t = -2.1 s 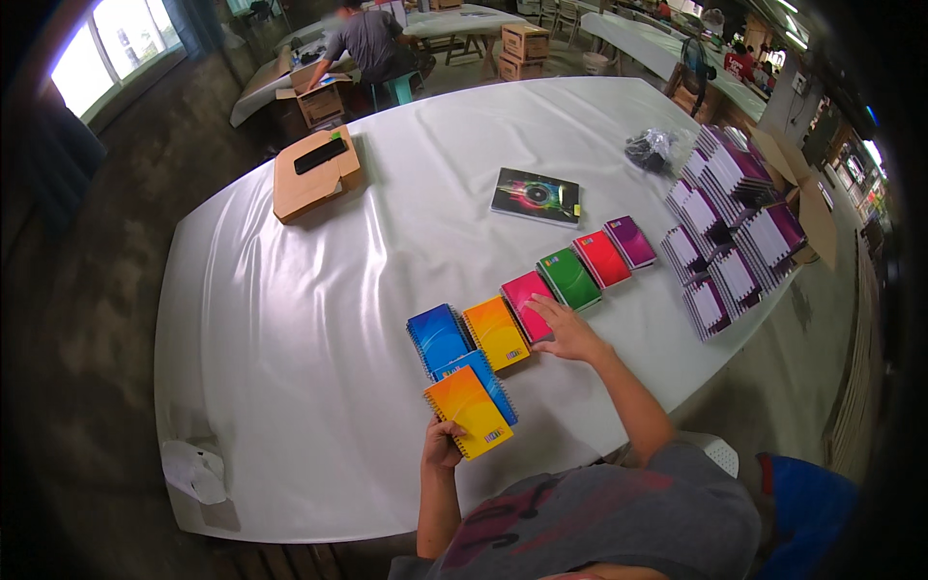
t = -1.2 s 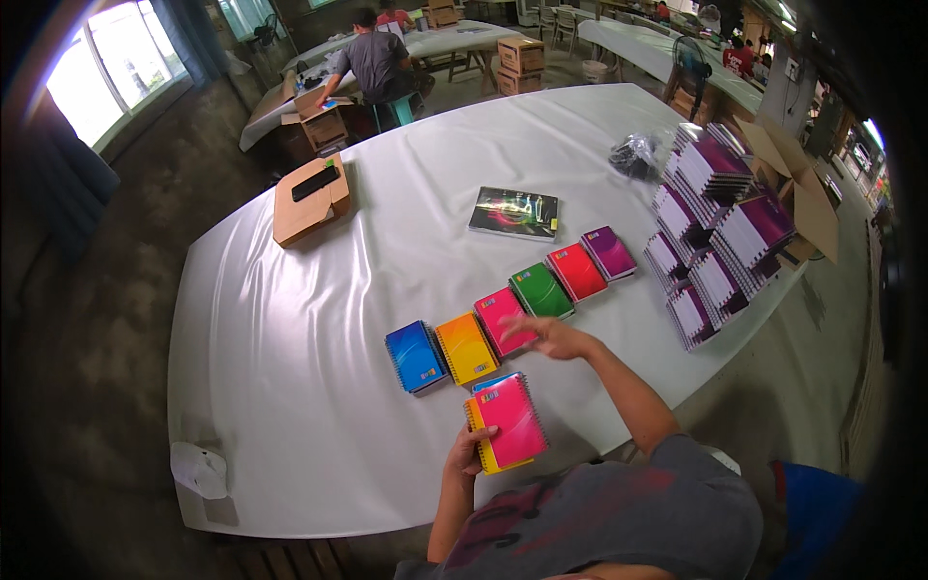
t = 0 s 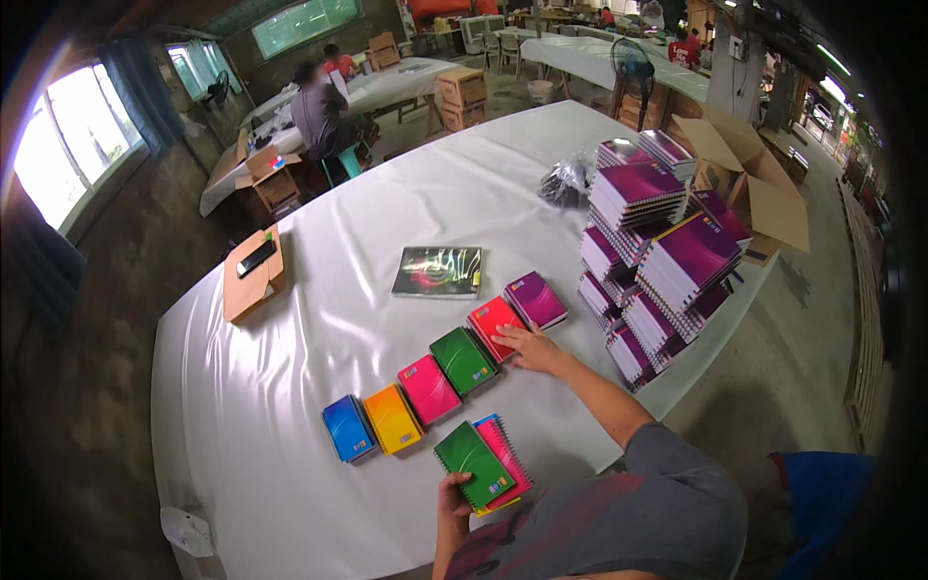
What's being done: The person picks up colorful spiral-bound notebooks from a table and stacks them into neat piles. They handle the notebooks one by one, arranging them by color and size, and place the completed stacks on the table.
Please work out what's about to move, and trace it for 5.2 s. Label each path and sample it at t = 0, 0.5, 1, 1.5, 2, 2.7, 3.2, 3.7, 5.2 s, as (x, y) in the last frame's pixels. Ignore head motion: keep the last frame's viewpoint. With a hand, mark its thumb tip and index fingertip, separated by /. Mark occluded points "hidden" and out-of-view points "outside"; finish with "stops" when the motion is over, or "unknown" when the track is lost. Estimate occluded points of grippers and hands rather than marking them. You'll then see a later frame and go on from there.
stack of spiral notebooks: (483, 464) (459, 443) (476, 456) (477, 458) (476, 461) (508, 484) (474, 474) (469, 466) (462, 463)
green spiral notebook: (474, 464) (447, 446) hidden hidden hidden hidden hidden hidden hidden
red spiral notebook: (497, 328) (462, 395) (480, 452) (482, 456) (481, 458) hidden hidden hidden hidden
purple spiral notebook: (535, 300) (535, 300) (535, 301) (531, 304) (532, 299) (500, 491) (468, 481) (463, 474) (462, 466)
left hand: (462, 477)/(473, 461) (432, 443)/(448, 425) (468, 465)/(464, 442) (472, 467)/(467, 447) (471, 470)/(467, 447) (487, 486)/(501, 469) (458, 479)/(460, 482) (444, 474)/(450, 468) (442, 475)/(449, 462)
right hand: (512, 359)/(496, 340) (492, 438)/(473, 435) (533, 339)/(527, 309) (553, 327)/(532, 312) (553, 311)/(547, 300) (504, 442)/(489, 452) (470, 415)/(453, 387) (498, 380)/(487, 347) (494, 388)/(482, 360)

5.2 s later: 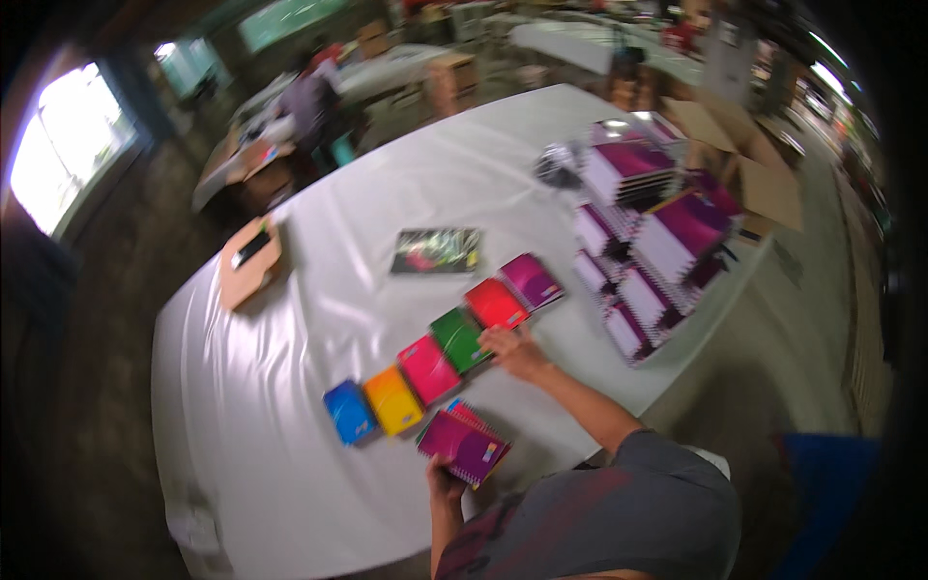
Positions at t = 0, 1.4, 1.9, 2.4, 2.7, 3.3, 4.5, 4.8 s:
stack of spiral notebooks: (463, 444) (462, 477) (430, 483) (440, 510) (421, 496) (448, 475) (455, 441) (457, 433)
green spiral notebook: (461, 338) (459, 477) (434, 479) (464, 489) (435, 469) (455, 446) hidden hidden
pink spiral notebook: (429, 368) (422, 370) (386, 376) (418, 526) (411, 508) (441, 485) hidden hidden
left hand: (443, 458)/(450, 444) (446, 487)/(456, 475) (411, 485)/(422, 474) (388, 493)/(433, 480) (394, 496)/(411, 477) (418, 480)/(431, 458) (476, 463)/(419, 426) (480, 457)/(426, 418)
right hand: (490, 368)/(477, 340) (430, 415)/(410, 390) (434, 393)/(408, 390) (424, 481)/(413, 475) (481, 407)/(472, 371) (542, 301)/(531, 285) (467, 460)/(457, 408) (470, 457)/(457, 405)

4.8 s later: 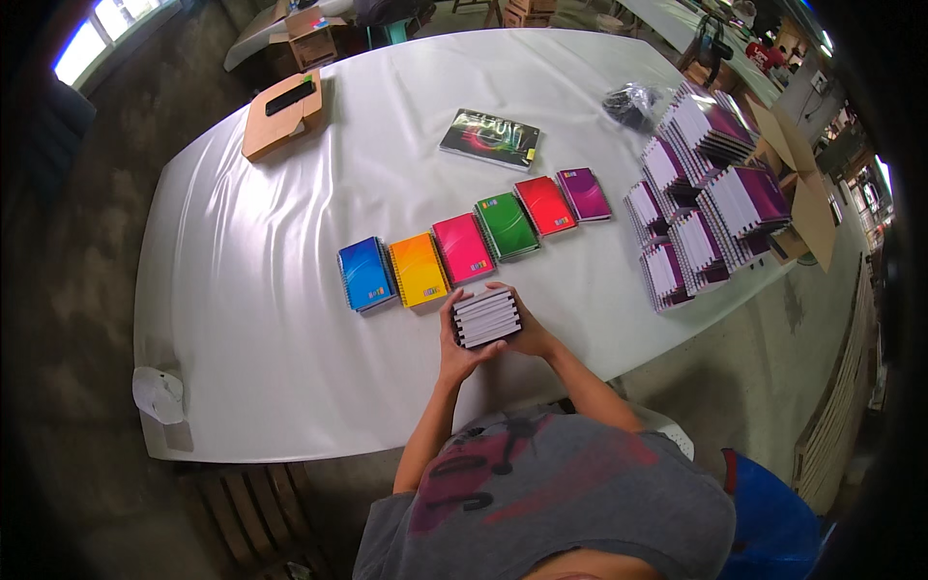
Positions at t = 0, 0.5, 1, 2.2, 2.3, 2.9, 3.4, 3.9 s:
stack of spiral notebooks: (486, 318) (485, 337) (484, 335) (481, 339) (480, 338) (478, 339) (472, 334) (519, 341)
left hand: (504, 349)/(458, 293) (499, 361)/(464, 312) (491, 371)/(450, 347) (482, 358)/(455, 324) (482, 359)/(454, 324) (479, 362)/(453, 321) (482, 359)/(455, 324) (519, 368)/(503, 331)
right hand: (490, 349)/(491, 289) (490, 362)/(489, 319) (493, 350)/(490, 325) (512, 384)/(519, 346) (509, 376)/(518, 347) (502, 360)/(505, 311) (479, 357)/(484, 318) (523, 368)/(528, 322)

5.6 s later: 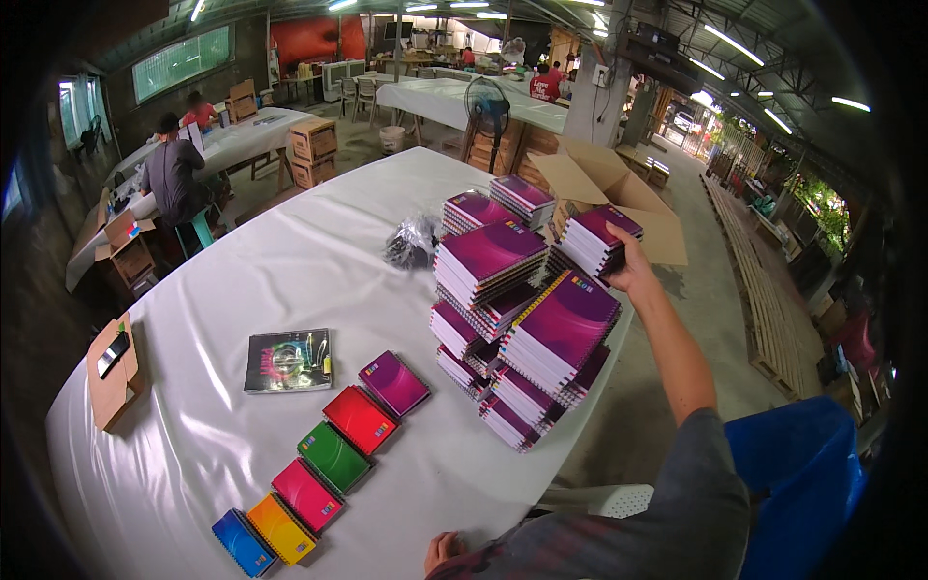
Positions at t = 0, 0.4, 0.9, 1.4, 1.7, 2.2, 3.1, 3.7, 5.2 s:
stack of spiral notebooks: hidden hidden hidden hidden hidden hidden hidden outside (326, 573)
yellow spiral notebook: (281, 528) (281, 528) (281, 528) (281, 528) (281, 528) (281, 528) (281, 528) (287, 519) (325, 572)
pink spiral notebook: (307, 494) (307, 494) (307, 494) (307, 494) (307, 494) (307, 494) (307, 494) (307, 494) (263, 510)
left hand: (474, 552)/(452, 533) (479, 550)/(458, 533) (472, 549)/(459, 533) (464, 544)/(457, 534) (459, 541)/(452, 533) (431, 572)/(424, 564) outside outside (310, 579)/(329, 559)
right hand: (607, 224)/(595, 227) (596, 222)/(587, 231) (606, 214)/(591, 227) (617, 216)/(594, 224) (640, 230)/(627, 236) (719, 359)/(725, 340) (272, 555)/(256, 543) (311, 545)/(295, 530) (303, 520)/(287, 511)

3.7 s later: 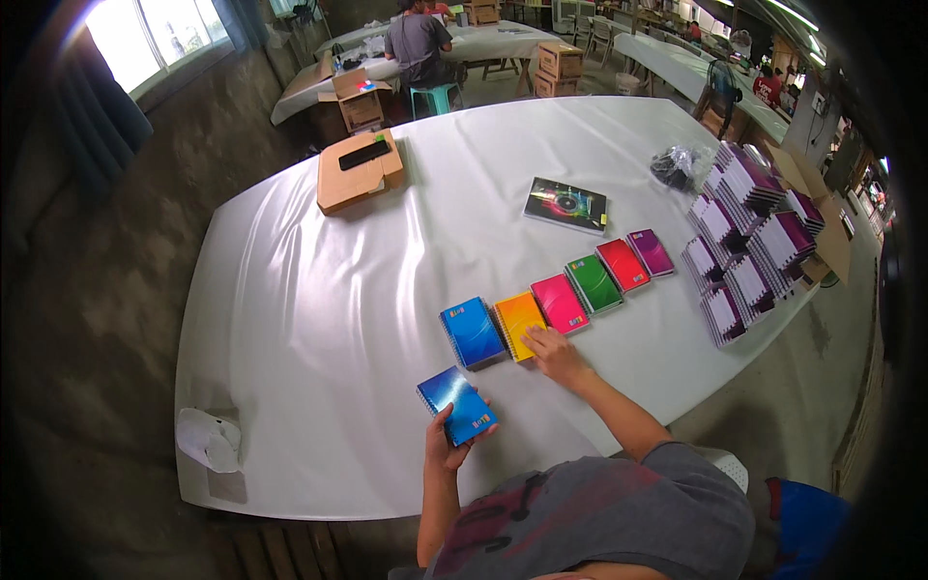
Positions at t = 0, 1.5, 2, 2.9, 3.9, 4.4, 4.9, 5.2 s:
stack of spiral notebooks: (457, 405) (542, 381) (557, 372) (572, 358) (471, 439) (453, 416) (488, 408) (536, 403)
yellow spiral notebook: (522, 325) (546, 378) hidden hidden hidden hidden hidden hidden
pink spiral notebook: (560, 304) (571, 275) (559, 371) hidden hidden hidden hidden hidden
green spiral notebook: (593, 283) (593, 283) (591, 283) (577, 355) hidden hidden hidden hidden
red spiral notebook: (624, 265) (624, 265) (624, 265) (624, 267) (471, 441) hidden hidden hidden
blue spiral notebook: (471, 332) (471, 332) (471, 332) (471, 332) (468, 331) (455, 408) (488, 405) hidden
yellow spiral notebook: hidden (522, 321) (522, 321) (522, 321) (522, 321) (522, 321) (511, 321) (535, 399)
left hand: (450, 405)/(468, 391) (527, 380)/(548, 370) (558, 395)/(565, 362) (578, 373)/(580, 356) (466, 453)/(467, 422) (456, 434)/(465, 409) (469, 416)/(491, 396) (500, 409)/(548, 382)
right hand: (526, 358)/(523, 338) (590, 301)/(585, 286) (594, 310)/(588, 296) (626, 294)/(622, 278) (474, 363)/(463, 344) (484, 422)/(474, 404) (546, 317)/(538, 314) (561, 364)/(556, 370)

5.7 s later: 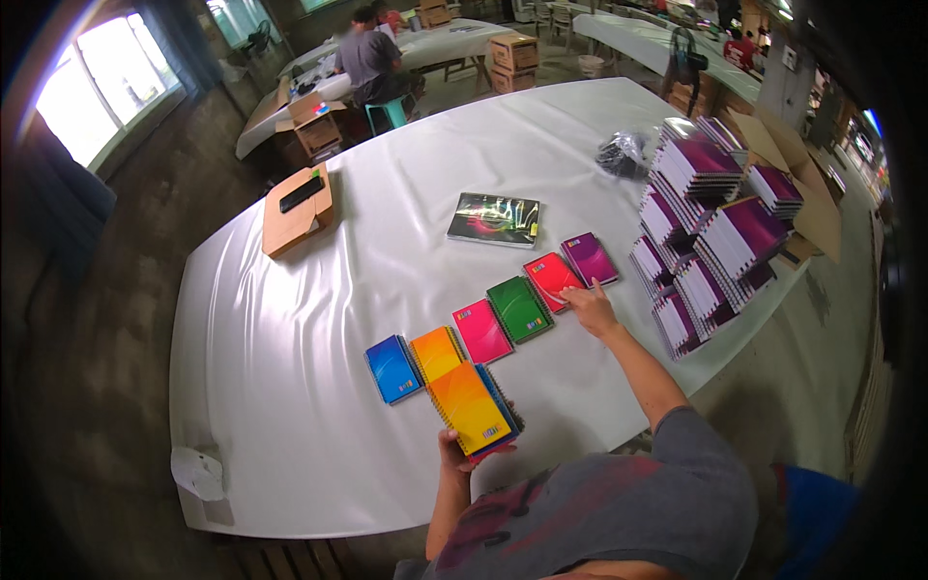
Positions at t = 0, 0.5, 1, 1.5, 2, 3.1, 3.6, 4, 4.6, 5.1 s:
stack of spiral notebooks: (474, 410) (480, 394) (429, 460) (430, 419) (477, 406) (545, 400) (537, 395) (530, 404) (536, 400) (586, 425)
red spiral notebook: (554, 281) (499, 362) (429, 457) hidden hidden hidden hidden hidden hidden hidden
yellow spiral notebook: (436, 352) (436, 352) (439, 358) (428, 415) (474, 408) hidden hidden hidden hidden hidden
purple spiral notebook: (589, 260) (589, 260) (589, 260) (589, 260) (585, 261) hidden hidden hidden (541, 411) (592, 428)
left hand: (453, 433)/(491, 396) (455, 415)/(487, 384) (426, 483)/(431, 455) (406, 447)/(437, 415) (442, 428)/(487, 386) (541, 437)/(534, 377) (558, 416)/(515, 372) (546, 428)/(513, 386) (549, 435)/(524, 390) (568, 428)/(557, 400)
right hand: (570, 305)/(563, 291) (519, 408)/(502, 396) (443, 387)/(434, 375) (462, 449)/(445, 443) (585, 294)/(585, 265) (555, 426)/(555, 369) (543, 408)/(542, 372) (538, 427)/(538, 390) (547, 435)/(550, 389) (599, 454)/(597, 427)

